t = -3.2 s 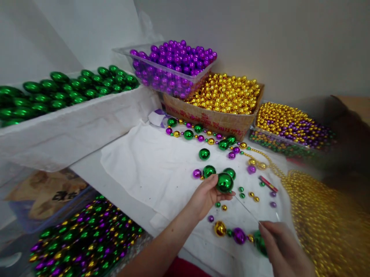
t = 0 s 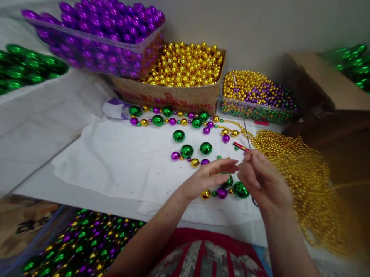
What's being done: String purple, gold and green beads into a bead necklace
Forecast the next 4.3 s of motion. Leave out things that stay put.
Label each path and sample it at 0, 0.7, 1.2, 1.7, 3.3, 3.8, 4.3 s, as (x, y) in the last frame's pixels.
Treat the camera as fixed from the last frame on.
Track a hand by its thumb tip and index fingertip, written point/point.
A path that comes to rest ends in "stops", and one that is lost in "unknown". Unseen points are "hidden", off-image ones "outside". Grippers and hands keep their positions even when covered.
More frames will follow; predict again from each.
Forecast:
long beading needle: (247, 135) hidden hidden (261, 137) hidden hidden hidden
left hand: (229, 176)/(236, 163) (194, 176)/(193, 180) (189, 178)/(186, 181) (188, 176)/(185, 179) (198, 186)/(196, 185) (200, 187)/(197, 190) (211, 177)/(213, 176)

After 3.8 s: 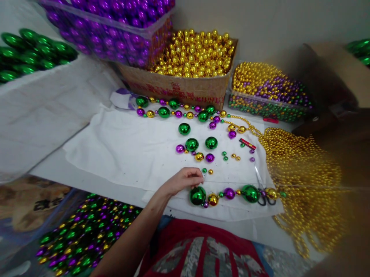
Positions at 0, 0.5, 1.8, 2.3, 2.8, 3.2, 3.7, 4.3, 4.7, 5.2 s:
long beading needle: hidden hidden (218, 169) (215, 160) (238, 163) (258, 166) (285, 169) (361, 74) hidden hidden
small gold bead: (211, 172) (213, 168) (214, 165) (224, 171) (235, 177) (242, 177) (242, 176) (219, 183) (214, 186) (203, 185)
medium purple bead: (210, 158) (210, 158) (210, 158) (210, 158) (210, 158) (210, 158) (211, 154) (210, 155) (214, 162) (199, 173)
left hand: (204, 180)/(201, 183) (215, 171)/(218, 170) (216, 165)/(212, 158) (222, 161)/(221, 164) (214, 156)/(216, 158) (208, 157)/(210, 156) (216, 156)/(216, 149) (210, 153)/(213, 150) (211, 156)/(222, 157) (199, 166)/(209, 168)

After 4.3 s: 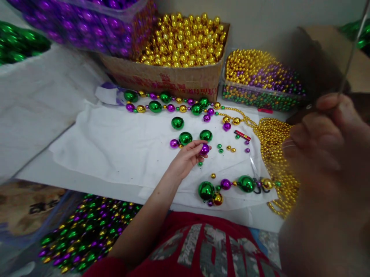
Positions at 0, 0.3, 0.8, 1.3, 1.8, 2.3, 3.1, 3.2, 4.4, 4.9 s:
long beading needle: (353, 50) hidden hidden hidden (242, 150) (217, 164) (219, 166) (219, 166) (217, 162) (205, 156)
small gold bead: (213, 176) (208, 179) (198, 178) (187, 177) (187, 177) (187, 177) (187, 177) (187, 177) hidden hidden
medium purple bead: (204, 148) (207, 156) (193, 167) (189, 167) (197, 150) (191, 148) (194, 148) (195, 148) (200, 149) (203, 154)
left hand: (203, 146)/(206, 143) (203, 149)/(215, 150) (192, 160)/(202, 162) (189, 162)/(195, 161) (195, 150)/(200, 144) (188, 146)/(194, 141) (192, 148)/(196, 145) (192, 148)/(196, 145) (197, 150)/(198, 147) (199, 152)/(200, 153)
right hand: (328, 113)/(321, 109) (312, 59)/(260, 25) outside unknown

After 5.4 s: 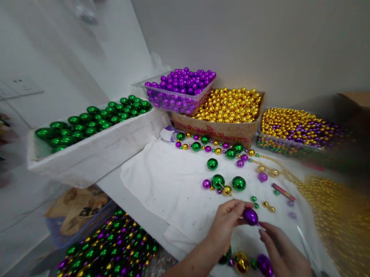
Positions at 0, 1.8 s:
left hand: (242, 203)/(251, 208) (245, 231)/(246, 233)

